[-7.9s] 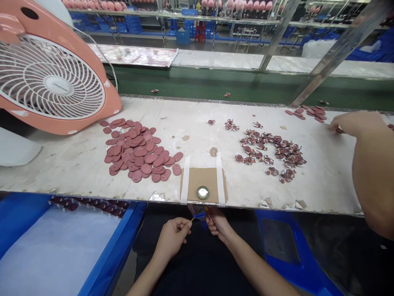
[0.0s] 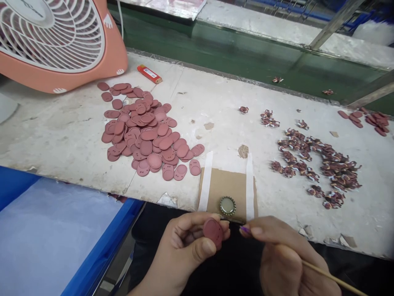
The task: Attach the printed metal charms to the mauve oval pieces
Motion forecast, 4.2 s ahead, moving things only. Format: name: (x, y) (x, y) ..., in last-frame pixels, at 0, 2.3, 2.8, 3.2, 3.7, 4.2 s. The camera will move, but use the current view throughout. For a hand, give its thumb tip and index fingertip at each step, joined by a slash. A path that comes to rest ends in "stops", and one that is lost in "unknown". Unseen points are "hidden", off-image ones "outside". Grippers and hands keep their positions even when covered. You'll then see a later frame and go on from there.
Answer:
wooden applicator stick with purple needle tip: (302, 261) (294, 201) (293, 188) (347, 236) (293, 276) (276, 282)
mauve oval piece: (213, 234) hidden hidden hidden (223, 261) (217, 257)
small red and white printed charm: (276, 166) (276, 166) (270, 157) (291, 184) (246, 256) (229, 261)
right hand: (279, 245)/(254, 236) (274, 152)/(282, 166) (264, 160)/(263, 158) (285, 186)/(275, 185) (244, 253)/(243, 250) (235, 260)/(222, 258)

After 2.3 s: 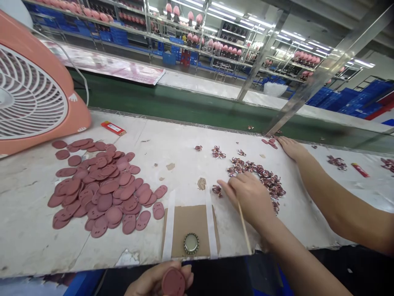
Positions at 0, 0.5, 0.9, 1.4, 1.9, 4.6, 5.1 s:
wooden applicator stick with purple needle tip: (243, 222) (243, 209) (267, 243) (232, 295) outside hidden hidden
small red and white printed charm: (217, 190) (218, 188) (221, 212) (189, 292) outside hidden outside
right hand: (221, 183)/(232, 193) (220, 189)/(219, 187) (228, 212)/(224, 212) (200, 292)/(196, 288) outside unknown

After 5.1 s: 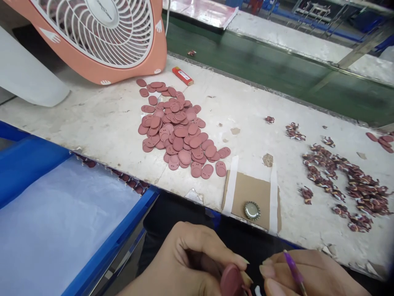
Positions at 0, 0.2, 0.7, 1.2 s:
mauve oval piece: (231, 280) (233, 286) (237, 259) (239, 262)
small red and white printed charm: (252, 291) outside (251, 269) (251, 274)
left hand: outside/(240, 264) outside/(242, 267) (237, 261)/(243, 261) (241, 265)/(242, 264)

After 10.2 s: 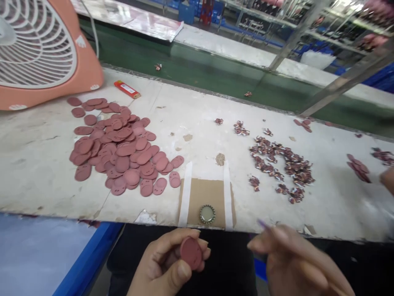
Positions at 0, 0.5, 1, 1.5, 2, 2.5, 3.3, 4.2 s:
wooden applicator stick with purple needle tip: (299, 257) (285, 221) (286, 247) (262, 278) (254, 280) (247, 283) (237, 284) (236, 285)
mauve oval piece: (191, 253) (194, 259) (197, 265) (201, 271) (200, 269) (197, 267) (192, 265) (190, 261)
small red and white printed charm: (254, 183) (255, 188) (254, 198) (218, 264) (210, 267) (206, 266) (198, 269) (196, 265)
right hand: (291, 253)/(267, 228) (261, 191)/(254, 186) (260, 206)/(254, 193) (222, 268)/(209, 259) (217, 271)/(208, 268) (212, 266)/(199, 270) (210, 271)/(196, 279) (207, 264)/(191, 278)

